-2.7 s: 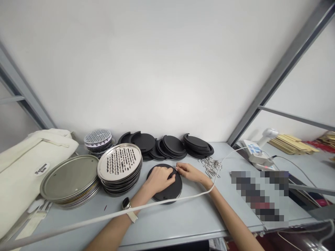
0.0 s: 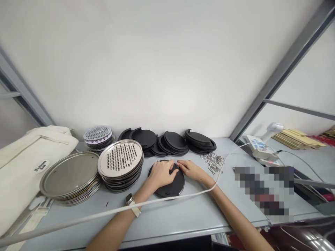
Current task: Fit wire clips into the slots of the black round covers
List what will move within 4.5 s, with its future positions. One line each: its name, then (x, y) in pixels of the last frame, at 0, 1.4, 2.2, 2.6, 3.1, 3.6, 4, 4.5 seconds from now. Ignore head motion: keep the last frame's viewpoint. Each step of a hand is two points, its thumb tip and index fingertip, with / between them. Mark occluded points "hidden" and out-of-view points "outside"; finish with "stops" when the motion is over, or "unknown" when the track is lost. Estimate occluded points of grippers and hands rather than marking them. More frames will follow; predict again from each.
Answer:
left hand: (176, 170)/(173, 169) (177, 170)/(179, 164) (178, 170)/(179, 164) (177, 170)/(182, 160) (177, 170)/(182, 160) (177, 171)/(181, 162) (177, 171)/(182, 163) (177, 170)/(185, 166)
right hand: (177, 163)/(178, 171) (179, 165)/(176, 169) (181, 165)/(179, 172) (182, 166)/(178, 171) (182, 165)/(180, 173) (182, 167)/(181, 173) stops

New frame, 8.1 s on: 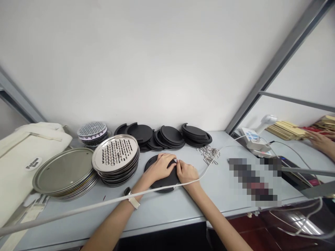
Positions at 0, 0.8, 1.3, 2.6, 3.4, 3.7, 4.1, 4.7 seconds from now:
black round cover: (162, 173) (162, 173) (162, 173) (163, 179) stops
small metal wire clip: (176, 160) (176, 161) (177, 161) (180, 166) stops
left hand: (175, 163)/(178, 161) (174, 164)/(178, 160) (174, 164)/(178, 161) (177, 172)/(186, 161) (178, 173)/(179, 171) (178, 173)/(179, 172) (178, 173)/(178, 173) (174, 163)/(177, 163)
right hand: (178, 162)/(178, 167) (178, 162)/(178, 168) (178, 164)/(177, 169) (181, 169)/(179, 174) (181, 169)/(181, 177) stops

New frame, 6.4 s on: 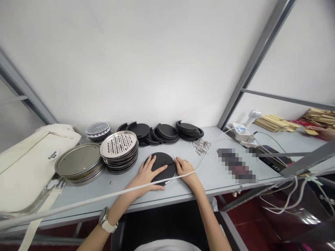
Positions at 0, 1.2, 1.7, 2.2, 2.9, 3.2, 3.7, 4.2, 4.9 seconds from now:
left hand: (162, 189)/(166, 166) (170, 187)/(170, 167) (171, 187)/(169, 166) (169, 191)/(172, 170) stops
right hand: (176, 160)/(175, 166) (176, 160)/(177, 168) (179, 167)/(182, 175) (178, 161)/(183, 170) (179, 163)/(182, 172) (180, 163)/(179, 170) (179, 162)/(177, 168) (179, 163)/(177, 169) (179, 166)/(180, 173)

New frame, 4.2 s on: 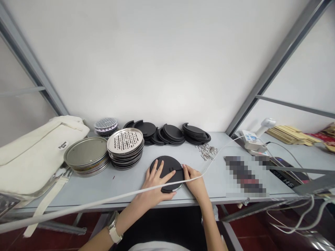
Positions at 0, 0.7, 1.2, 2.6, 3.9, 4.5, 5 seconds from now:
right hand: (184, 166)/(181, 171) (183, 169)/(183, 176) (182, 172)/(185, 179) (184, 168)/(183, 174) (183, 172)/(186, 178) (184, 173)/(186, 179) (185, 169)/(184, 175)

